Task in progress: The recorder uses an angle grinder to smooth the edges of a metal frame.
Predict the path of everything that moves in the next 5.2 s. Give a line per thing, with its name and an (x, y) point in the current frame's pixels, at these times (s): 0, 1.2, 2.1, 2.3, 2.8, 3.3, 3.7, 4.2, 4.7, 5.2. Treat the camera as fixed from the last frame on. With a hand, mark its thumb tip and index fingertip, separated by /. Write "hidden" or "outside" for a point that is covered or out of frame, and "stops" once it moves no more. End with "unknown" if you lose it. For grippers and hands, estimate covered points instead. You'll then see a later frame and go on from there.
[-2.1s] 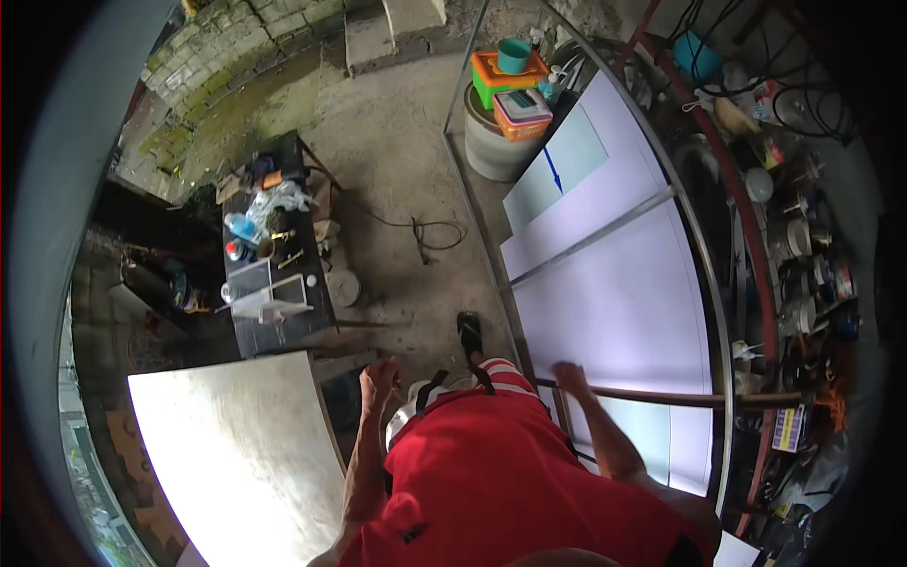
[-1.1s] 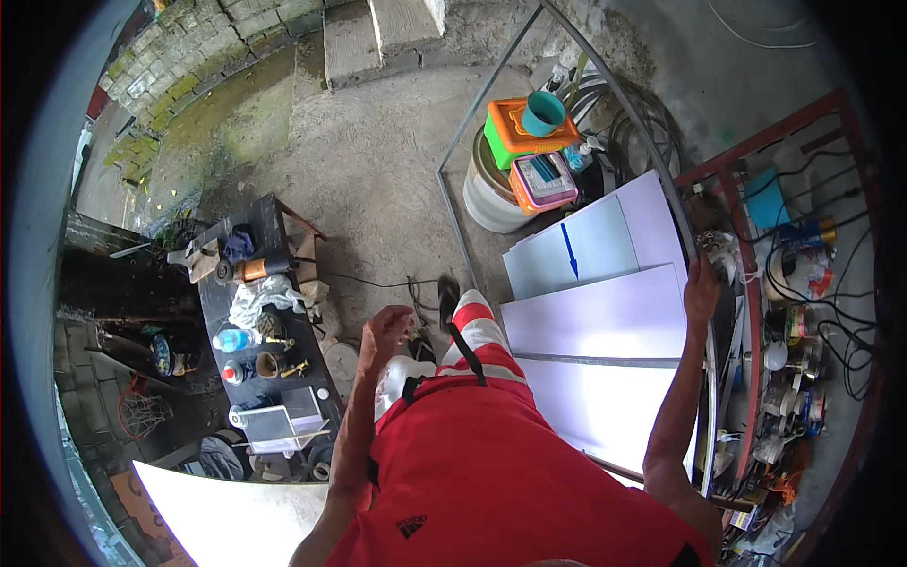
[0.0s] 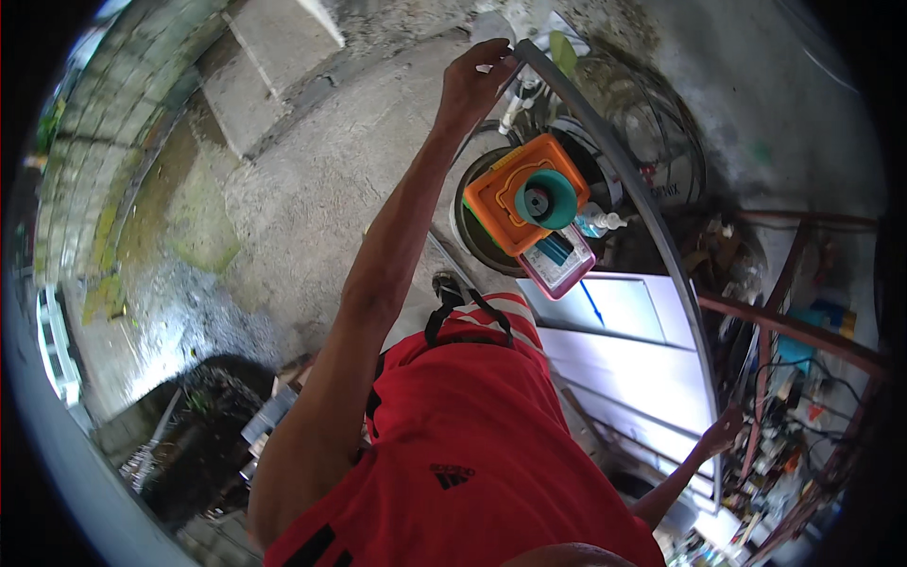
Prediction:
large rectangular grey metal frame: (624, 407) (626, 374) (533, 270) (527, 259) (501, 212) (498, 190) (498, 188) (501, 182) (500, 168) (505, 172)
left hand: (515, 63)/(509, 47) (530, 81)/(542, 64) (514, 80)/(535, 73) (514, 79)/(533, 72) (517, 73)/(539, 64) (517, 71)/(537, 61) (517, 69)/(538, 60) (519, 68)/(540, 61) (529, 63)/(549, 57) (530, 63)/(546, 57)
right hand: (730, 407)/(732, 403) (421, 407)/(420, 408) (282, 276)/(281, 276) (284, 279)/(284, 277) (287, 262)/(288, 259) (287, 258)/(287, 254) (287, 256)/(288, 252) (284, 255)/(285, 250) (284, 255)/(285, 251) (282, 247)/(283, 244)

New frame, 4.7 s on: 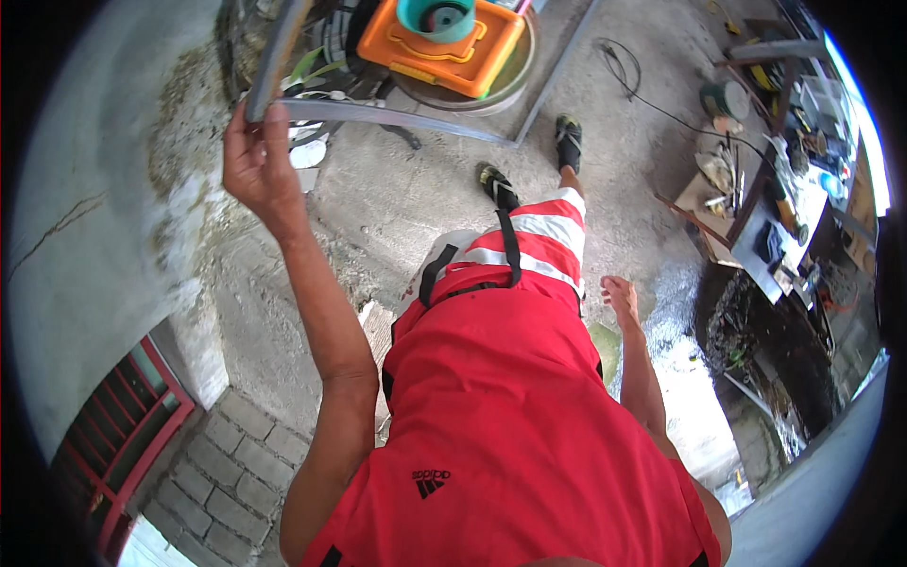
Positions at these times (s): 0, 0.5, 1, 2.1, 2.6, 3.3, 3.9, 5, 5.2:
large rectangular grey metal frame: (425, 78) (427, 70) hidden hidden hidden outside outside outside outside
left hand: (275, 107)/(255, 95) (275, 107)/(259, 99) (282, 128)/(272, 114) (380, 169)/(384, 169) (368, 170)/(356, 152) (307, 125)/(274, 103) (303, 137)/(287, 115) (495, 144)/(497, 143) (523, 162)/(523, 176)
right hand: (606, 280)/(602, 279) (599, 284)/(594, 283) (610, 267)/(606, 266) (606, 265)/(603, 265) (612, 266)/(608, 267) (635, 169)/(629, 169) outside (688, 6)/(672, 4) (748, 25)/(718, 10)

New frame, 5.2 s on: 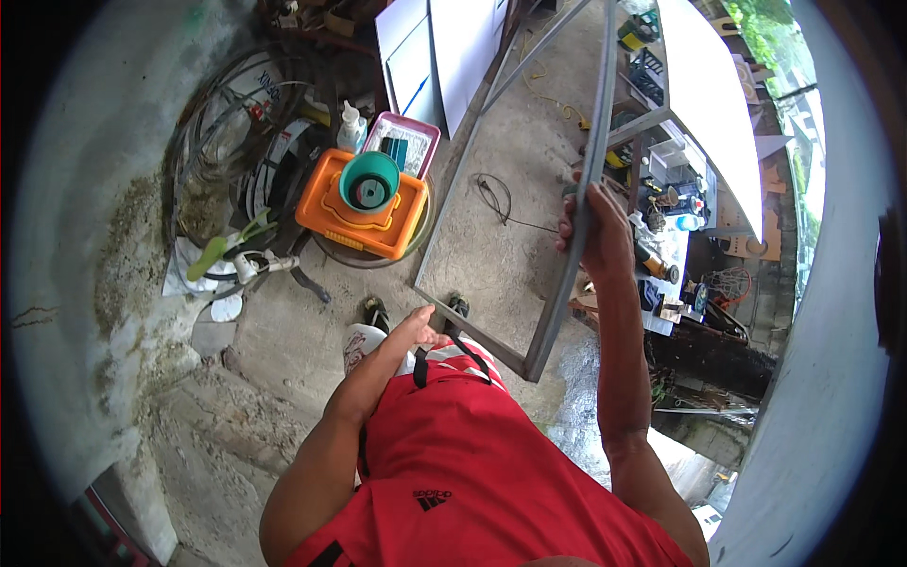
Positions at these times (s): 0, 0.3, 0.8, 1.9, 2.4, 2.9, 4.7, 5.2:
large rectangular grey metal frame: (527, 54) (533, 77) (549, 55) (593, 74) (601, 66) (620, 58) (651, 83) (669, 57)
left hand: (431, 304)/(431, 315) (454, 306)/(471, 319) (454, 305)/(459, 313) (494, 203)/(495, 205) (579, 92)/(576, 96) (609, 63)/(602, 52) (759, 30)/(756, 39) unknown
right hand: (597, 188)/(578, 180) (643, 213)/(621, 208) (620, 189)/(602, 187) (715, 260)/(706, 262) (703, 265)/(701, 262) (693, 168)/(698, 180) unknown

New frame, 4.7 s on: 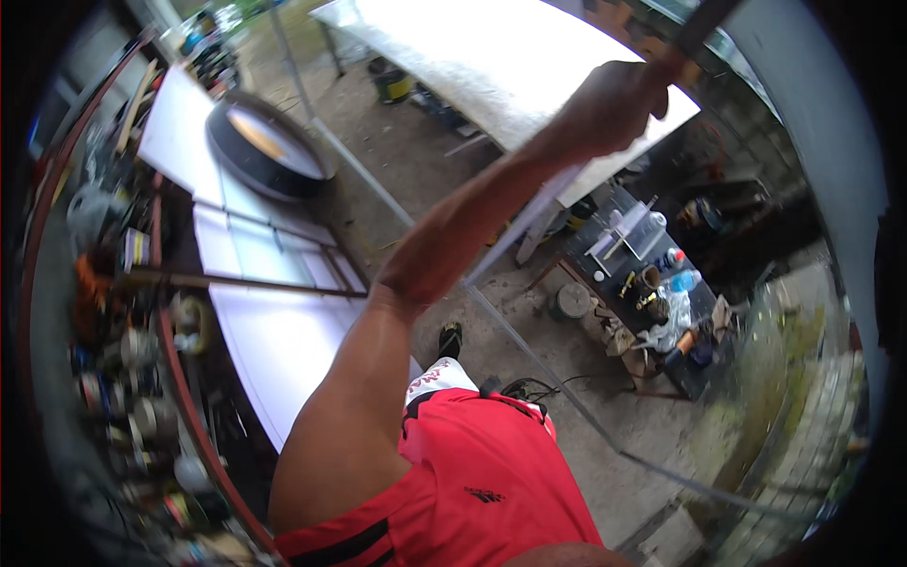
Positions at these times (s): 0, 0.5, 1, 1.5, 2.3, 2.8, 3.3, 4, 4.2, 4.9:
large rectangular grey metal frame: (524, 220) (542, 158) (563, 70) (487, 67) (478, 61) (465, 52) (463, 35) (464, 56) (466, 18) outside

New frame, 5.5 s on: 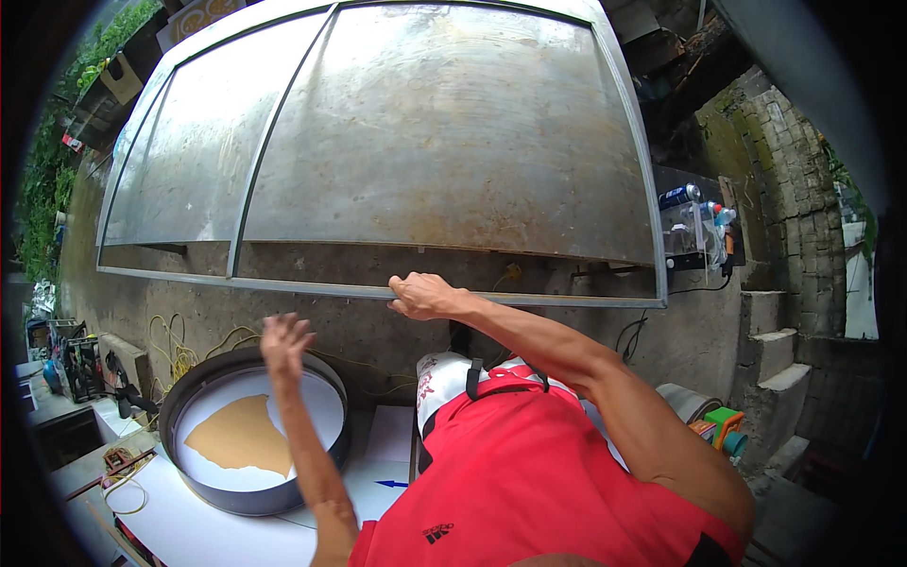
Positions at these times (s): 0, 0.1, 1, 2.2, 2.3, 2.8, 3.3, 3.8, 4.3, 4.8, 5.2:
large rectangular grey metal frame: (266, 135) (267, 138) (300, 151) (380, 117) stops
yellow extension cord with socket block: (513, 269) (513, 269) (513, 269) (513, 269) (513, 269) (513, 269) (513, 269) (513, 269) (513, 269) (511, 268) (506, 310)
left hand: (265, 318)/(274, 314) (299, 310)/(315, 305) (371, 282)/(376, 285) (470, 346)/(470, 355) (482, 334)/(487, 347) (547, 311)/(544, 303) (537, 343)/(530, 341) (533, 381)/(533, 393) (519, 364)/(514, 364) (512, 354)/(506, 357) (516, 356)/(498, 356)
right hand: (393, 308)/(406, 293) (388, 306)/(397, 293) (552, 333)/(553, 336) (585, 409)/(580, 411) (582, 417)/(576, 421) (556, 432)/(550, 431) (577, 452)/(572, 452) (636, 387)/(632, 388) (543, 296)/(542, 288) (512, 275)/(517, 259) (514, 315)/(507, 298)

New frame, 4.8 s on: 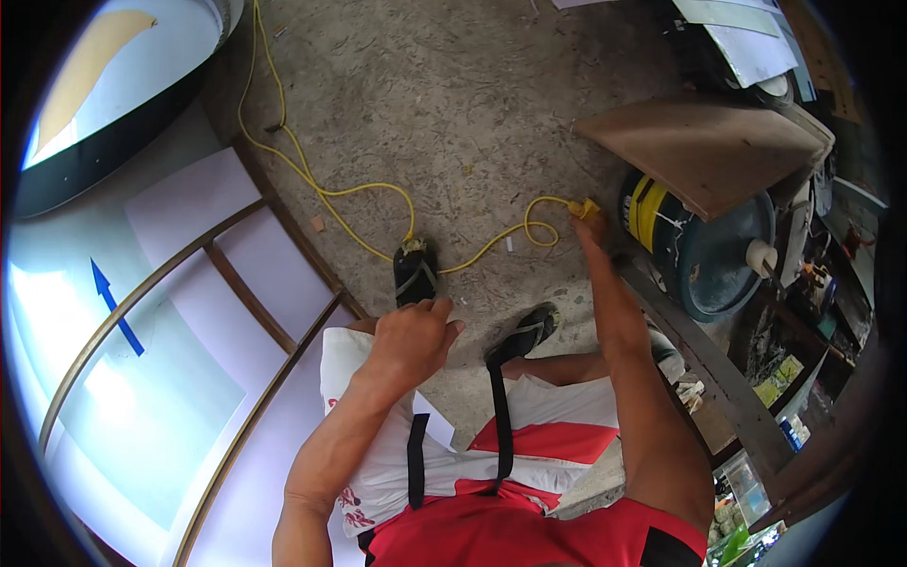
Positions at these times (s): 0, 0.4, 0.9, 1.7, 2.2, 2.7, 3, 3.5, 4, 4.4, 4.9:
yellow extension cord with socket block: (584, 210) (540, 249) outside (595, 555) (599, 531) (623, 469) (619, 460) (593, 440) (588, 442) (582, 444) (576, 439)
left hand: (458, 328)/(441, 318) (460, 349)/(435, 306) outside/(557, 550) (584, 559)/(585, 532) (583, 537)/(594, 519) (615, 485)/(622, 465) (612, 479)/(622, 459) (596, 464)/(603, 445) (593, 467)/(599, 447) (586, 467)/(594, 451) (581, 464)/(586, 444)
right hand: (567, 214)/(592, 210) (529, 267)/(549, 233) outside (518, 536)/(520, 529) (487, 537)/(487, 531) (522, 496)/(518, 490) (519, 467)/(520, 460) (523, 429)/(522, 428) (527, 412)/(528, 414) (533, 437)/(532, 437) (529, 399)/(531, 398)

